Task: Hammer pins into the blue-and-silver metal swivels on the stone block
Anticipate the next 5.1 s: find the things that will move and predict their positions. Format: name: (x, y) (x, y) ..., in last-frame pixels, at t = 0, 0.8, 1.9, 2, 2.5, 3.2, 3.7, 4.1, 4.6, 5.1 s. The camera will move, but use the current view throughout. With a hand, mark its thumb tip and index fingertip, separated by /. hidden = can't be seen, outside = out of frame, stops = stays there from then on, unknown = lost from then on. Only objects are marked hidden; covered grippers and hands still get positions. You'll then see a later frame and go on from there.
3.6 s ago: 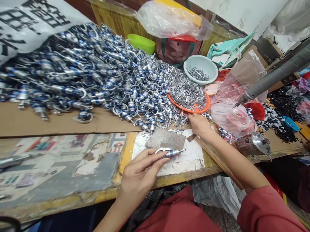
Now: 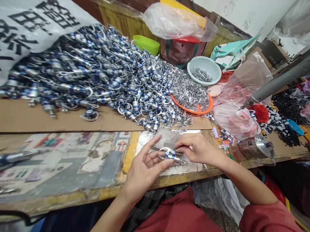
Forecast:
wooden-handled hammer: (213, 155) (209, 149) (214, 155) (214, 155) (215, 162) stops
blue-and-silver metal swivel: (170, 155) (171, 155) (112, 157) (68, 164) (54, 167) stops
blue-and-silver metal swivel: hidden hidden hidden hidden hidden (168, 152) (165, 153) (170, 155) (170, 161) (170, 158)
left hand: (172, 159)/(159, 136) (172, 159)/(159, 136) (119, 156)/(97, 136) (97, 147)/(69, 130) (111, 120)/(95, 114) (167, 156)/(165, 141) (166, 156)/(163, 142) (164, 156)/(166, 156) (162, 161)/(171, 162) (170, 161)/(159, 140)
right hand: (178, 150)/(173, 152) (201, 145)/(200, 137) (212, 153)/(209, 141) (212, 154)/(208, 144) (198, 127)/(193, 127) (191, 123)/(187, 122) (169, 151)/(168, 144) (179, 165)/(172, 166) (174, 165)/(170, 163) (175, 162)/(174, 160)

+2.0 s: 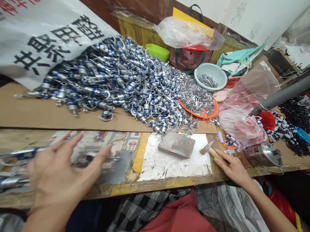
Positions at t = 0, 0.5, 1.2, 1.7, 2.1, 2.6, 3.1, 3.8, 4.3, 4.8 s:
wooden-handled hammer: (220, 159) (223, 165) (223, 165) (223, 165) (223, 165) (223, 165) (223, 165) (223, 165) hidden hidden
blue-and-silver metal swivel: (86, 159) (75, 161) stops
blue-and-silver metal swivel: hidden hidden (176, 154) (173, 154) (178, 157) (179, 162) (178, 160) (179, 159) (177, 157) (177, 155)
left hand: (113, 145)/(91, 128) (125, 121)/(111, 114) (174, 158)/(172, 143) (173, 157)/(171, 143) (173, 157)/(175, 157) (172, 162)/(180, 163) (178, 163)/(167, 142) (179, 157)/(163, 138) (179, 158)/(164, 138) (180, 158)/(165, 138)
right hand: (217, 158)/(213, 148) (203, 130)/(198, 131) (197, 127)/(194, 125) (177, 152)/(177, 145) (187, 166)/(180, 167) (183, 166)/(178, 164) (183, 163)/(181, 162) (193, 133)/(191, 133) (179, 149)/(174, 150) (180, 150)/(183, 153)

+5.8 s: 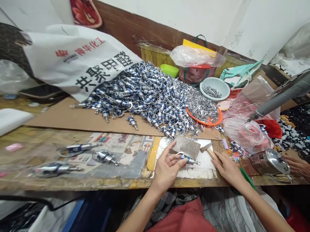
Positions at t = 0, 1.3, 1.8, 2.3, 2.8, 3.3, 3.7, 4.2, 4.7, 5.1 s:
wooden-handled hammer: (219, 164) (224, 157) (230, 167) stops
blue-and-silver metal swivel: (185, 159) (187, 159) (185, 156) (183, 162) (176, 157) (178, 159) (180, 162) (180, 161) (186, 159) (186, 160)
left hand: (187, 158)/(175, 143) (186, 159)/(183, 156) (180, 158)/(181, 158) (179, 161)/(179, 160) (174, 159)/(170, 151) (175, 163)/(177, 158) (177, 162)/(177, 164) (181, 161)/(175, 148) (187, 157)/(175, 143) (186, 158)/(173, 144)
right hand: (215, 160)/(214, 153) (213, 155)/(211, 147) (201, 134)/(198, 136) (206, 129)/(201, 130) (177, 147)/(174, 149) (181, 166)/(176, 157) (189, 166)/(179, 164) (191, 167)/(186, 163) (202, 131)/(200, 130) (204, 131)/(201, 130)

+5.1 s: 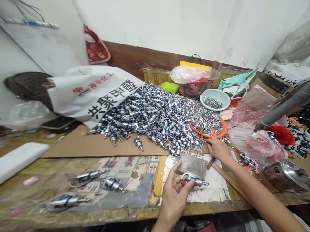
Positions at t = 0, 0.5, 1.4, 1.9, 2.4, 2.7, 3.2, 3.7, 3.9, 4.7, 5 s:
wooden-handled hammer: (229, 180) (229, 180) (229, 180) (229, 180) (229, 180) (232, 180) (235, 188) (239, 173) (235, 180) (242, 190) (242, 190)
blue-and-silver metal swivel: (194, 180) (194, 179) (192, 179) (189, 180) (189, 179) (192, 180) (191, 181) (190, 178) (194, 182) (190, 184) (190, 185)
left hand: (194, 178)/(180, 163) (194, 178)/(181, 163) (194, 180)/(181, 162) (193, 178)/(180, 162) (192, 178)/(180, 163) (192, 178)/(180, 163) (193, 179)/(179, 162) (192, 179)/(185, 169) (191, 182)/(190, 180) (190, 185)/(185, 165) (190, 186)/(193, 179)
right hand: (210, 143)/(207, 142) (170, 140)/(173, 140) (216, 183)/(211, 182) (196, 174)/(190, 176) (200, 179)/(190, 177) (219, 174)/(217, 165) (214, 180)/(201, 166) (226, 170)/(221, 158) (219, 161)/(216, 160) (197, 173)/(194, 175) (196, 185)/(193, 185)

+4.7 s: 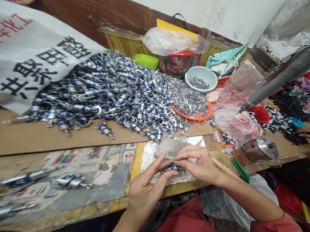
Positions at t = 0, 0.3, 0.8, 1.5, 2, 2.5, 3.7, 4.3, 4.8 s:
wooden-handled hammer: (224, 169) (224, 169) (224, 169) (224, 169) hidden hidden (217, 157) (214, 167) (214, 167)
blue-and-silver metal swivel: (173, 168) (172, 170) (176, 170) (176, 164) (173, 163) (170, 162) hidden (90, 164) (90, 164)
blue-and-silver metal swivel: (105, 130) (105, 130) (105, 130) (105, 130) (105, 130) (105, 130) (105, 130) (106, 142) (108, 156)
left hand: (172, 170)/(165, 151) (171, 171)/(173, 164) (173, 174)/(174, 176) (179, 167)/(163, 147) (176, 166)/(160, 145) (175, 165)/(160, 145) unknown
right hand: (178, 158)/(175, 160) (177, 170)/(173, 171) (189, 184)/(178, 180) (199, 126)/(196, 127) (183, 151)/(178, 154) (186, 162)/(175, 163) (210, 155)/(207, 142) (203, 132)/(200, 129) (195, 114)/(193, 113)

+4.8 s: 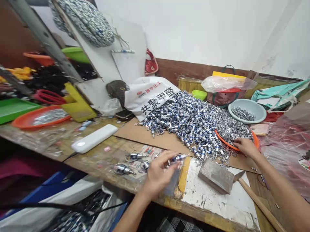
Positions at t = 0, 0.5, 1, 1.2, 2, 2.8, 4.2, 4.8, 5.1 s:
wooden-handled hammer: (257, 200) (257, 200) (257, 200) (257, 200) (257, 200) (257, 200) hidden (260, 195) (260, 199)
blue-and-silver metal swivel: (176, 159) (195, 193) (214, 195) (219, 196) (219, 199) (219, 195) (215, 185) (216, 187) (217, 188)
left hand: (179, 160)/(181, 155) (194, 195)/(195, 191) (205, 187)/(205, 188) (210, 192)/(209, 182) (211, 198)/(216, 193) (217, 198)/(212, 183) (219, 189)/(203, 164) stops
right hand: (235, 143)/(233, 142) (238, 146)/(232, 142) (239, 140)/(236, 140) (229, 162)/(225, 163) (225, 201)/(221, 200) (224, 207)/(219, 200) (218, 176)/(213, 175) (257, 202)/(245, 182) (252, 205)/(234, 183)

